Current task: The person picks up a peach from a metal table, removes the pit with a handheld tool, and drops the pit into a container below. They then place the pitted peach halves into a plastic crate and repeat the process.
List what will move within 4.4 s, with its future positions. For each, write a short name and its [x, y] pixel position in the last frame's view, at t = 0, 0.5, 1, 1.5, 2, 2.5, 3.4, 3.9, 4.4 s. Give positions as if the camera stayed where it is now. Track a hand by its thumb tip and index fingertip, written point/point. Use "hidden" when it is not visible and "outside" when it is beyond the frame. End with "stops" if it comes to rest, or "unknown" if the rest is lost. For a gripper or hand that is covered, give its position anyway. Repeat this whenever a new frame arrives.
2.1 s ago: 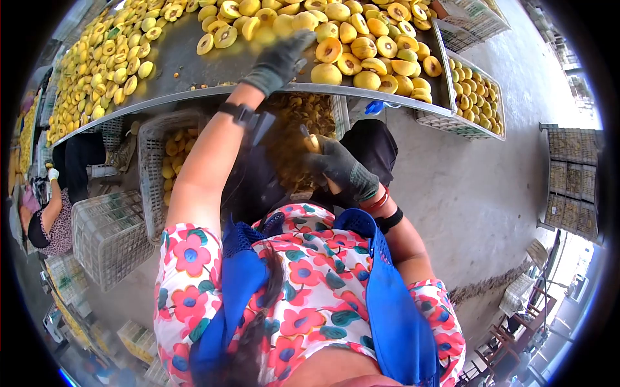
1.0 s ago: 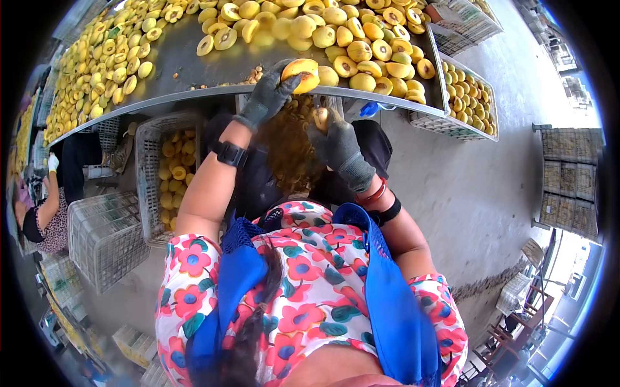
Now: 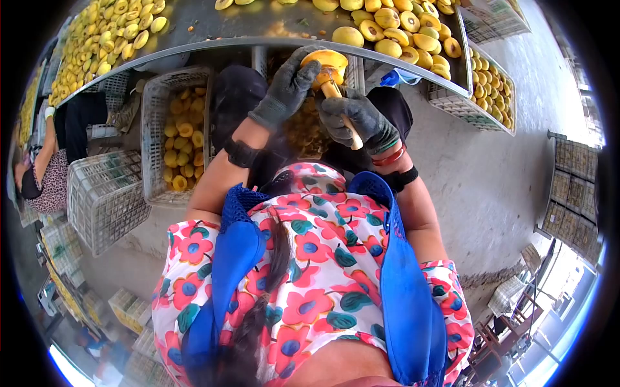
wooden-handled pitting tool: [333, 95] [360, 92] [352, 98] [357, 93] [371, 68] [378, 72] [343, 80] stops
yellow peach half: [325, 66] [144, 119] hidden hidden hidden hidden hidden hidden hidden
yellow peach half: [348, 37] [348, 37] [348, 37] [341, 25] [347, 49] [347, 56] [325, 50] [335, 54] [333, 53]
left hand: [311, 62]/[314, 46] [141, 116]/[126, 118] [342, 35]/[331, 18] [347, 32]/[338, 13] [343, 72]/[342, 23] [346, 75]/[335, 33] [318, 51]/[309, 29] [342, 69]/[323, 35] [339, 65]/[321, 35]
right hand: [327, 107]/[331, 112] [347, 100]/[349, 102] [343, 110]/[344, 101] [345, 100]/[346, 95] [358, 71]/[352, 64] [356, 71]/[360, 64] [328, 95]/[342, 76] [325, 88]/[332, 77] [324, 86]/[326, 79]

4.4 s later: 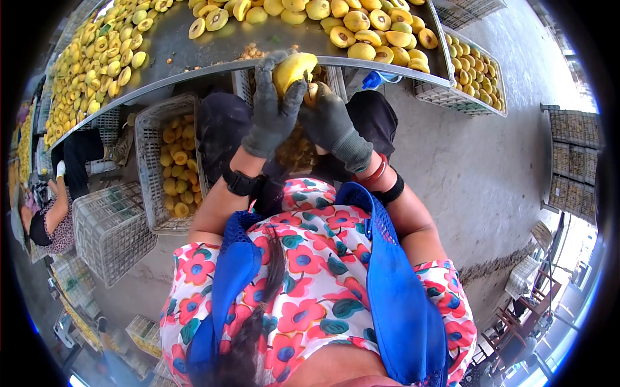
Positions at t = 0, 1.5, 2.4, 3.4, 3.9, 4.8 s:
wooden-handled pitting tool: [311, 94] [303, 102] [304, 102] [313, 121] [309, 120] [301, 119]
yellow peach half: [294, 73] [287, 76] [286, 75] [298, 95] [296, 96] [168, 179]
left hand: [304, 83]/[283, 55] [294, 86]/[276, 59] [293, 85]/[274, 56] [302, 108]/[303, 75] [297, 104]/[302, 77] [161, 174]/[156, 179]
right hand: [296, 104]/[298, 97] [289, 121]/[290, 119] [296, 125]/[297, 127] [312, 140]/[312, 143] [309, 141]/[308, 142] [295, 133]/[298, 132]

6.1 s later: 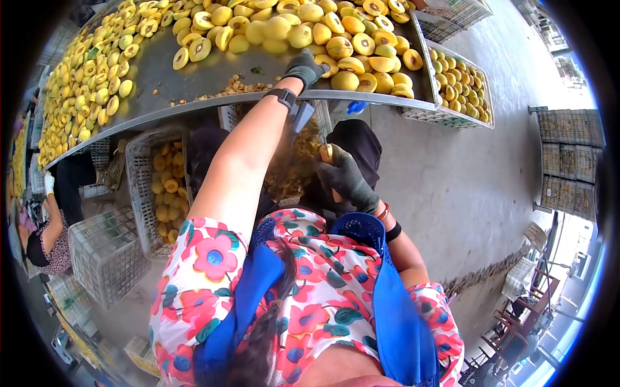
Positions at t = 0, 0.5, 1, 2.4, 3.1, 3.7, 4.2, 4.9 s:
wooden-handled pitting tool: [326, 154] [327, 138] [311, 131] [285, 154] [296, 153] [299, 151] [311, 118] [293, 135]
yellow peach half: [325, 66] [323, 66] [289, 109] [236, 116] hidden hidden hidden hidden
yellow peach half: hidden hidden hidden hidden hidden [271, 55] [283, 102] [281, 118]
left hand: [326, 67]/[310, 56] [328, 68]/[315, 60] [289, 112]/[287, 90] [221, 109]/[232, 100] [250, 69]/[232, 46] [278, 69]/[272, 44] [291, 121]/[280, 76] [266, 117]/[280, 95]
right hand: [317, 165]/[318, 162] [316, 150]/[316, 142] [299, 143]/[306, 132] [278, 175]/[278, 168] [290, 168]/[293, 158] [293, 164]/[297, 158] [296, 122]/[294, 122] [281, 145]/[280, 136]

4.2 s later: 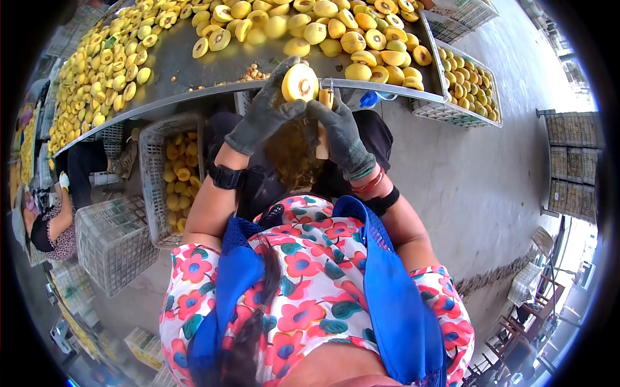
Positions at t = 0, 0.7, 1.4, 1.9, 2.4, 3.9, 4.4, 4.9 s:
wooden-handled pitting tool: [325, 101] [308, 117] [297, 131] [297, 142] [298, 150] hidden [282, 146] [307, 99]
yellow peach half: [299, 84] [297, 97] [292, 108] [296, 120] [304, 128] hidden hidden hidden
yellow peach half: [296, 47] [296, 47] [296, 47] [296, 47] [296, 47] [304, 50] [285, 52] [287, 87]
left hand: [306, 102]/[297, 61] [284, 94]/[297, 77] [272, 93]/[298, 90] [286, 108]/[303, 107] [298, 124]/[306, 114] [310, 56]/[301, 34] [280, 43]/[283, 37] [273, 87]/[277, 76]
right hand: [311, 104]/[309, 105] [296, 126]/[296, 118] [288, 148]/[289, 139] [292, 159]/[293, 155] [291, 161]/[293, 160] [299, 261]/[293, 235] [291, 163]/[298, 145] [300, 110]/[308, 89]

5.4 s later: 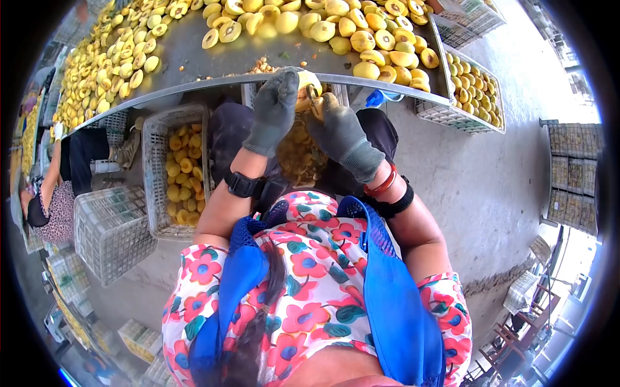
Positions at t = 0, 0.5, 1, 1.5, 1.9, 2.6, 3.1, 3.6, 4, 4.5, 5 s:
wooden-handled pitting tool: [317, 105] [311, 117] [303, 132] [295, 137] [275, 133] [289, 133] [429, 58] [417, 42] [373, 25] [427, 3] outside
yellow peach half: [306, 89] [309, 96] [309, 106] [228, 94] [257, 107] [228, 109] hidden hidden hidden hidden hidden
pile of yellow peach halves: [345, 22] [345, 22] [345, 22] [345, 22] [345, 22] [345, 22] [345, 22] [345, 22] outside outside [318, 3]
left hand: [296, 77]/[301, 75] [306, 86]/[303, 78] [307, 98]/[305, 90] [203, 82]/[225, 83] [242, 96]/[249, 89] [213, 103]/[218, 94] [185, 92]/[173, 88] [196, 44]/[188, 37] [243, 16]/[230, 11] outside outside
right hand: [307, 117]/[320, 107] [303, 133]/[304, 126] [296, 146]/[297, 147] [290, 156]/[293, 147] [269, 146]/[275, 135] [289, 144]/[294, 134] [423, 58]/[432, 57] [412, 42]/[418, 40] [373, 29]/[370, 21] [421, 3]/[426, 0] outside

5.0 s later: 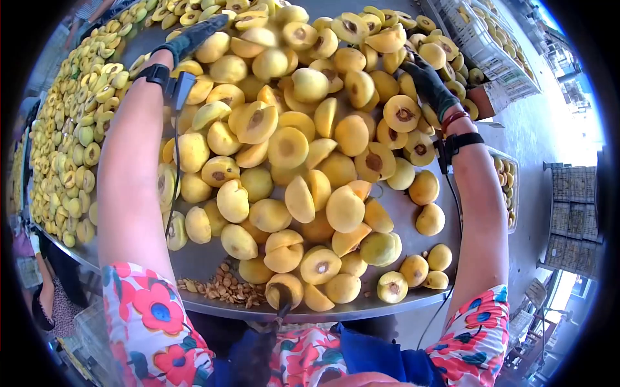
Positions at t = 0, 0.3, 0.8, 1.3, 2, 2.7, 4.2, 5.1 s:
wooden-handled pitting tool: [409, 58] [362, 63] [375, 83] [390, 107] [416, 181] [332, 382] outside outside
pile of yellow peach halves: [300, 155] [295, 166] [269, 186] [283, 172] [290, 170] [283, 150] stops
left hand: [198, 37]/[196, 23] [216, 54]/[220, 34] [159, 58]/[148, 41] [176, 96]/[176, 82] [185, 115]/[187, 90] outside outside outside
right hand: [404, 64]/[398, 56] [362, 78]/[355, 60] [416, 100]/[416, 77] [390, 120]/[385, 102] [409, 197]/[408, 172] outside/[314, 372] outside outside

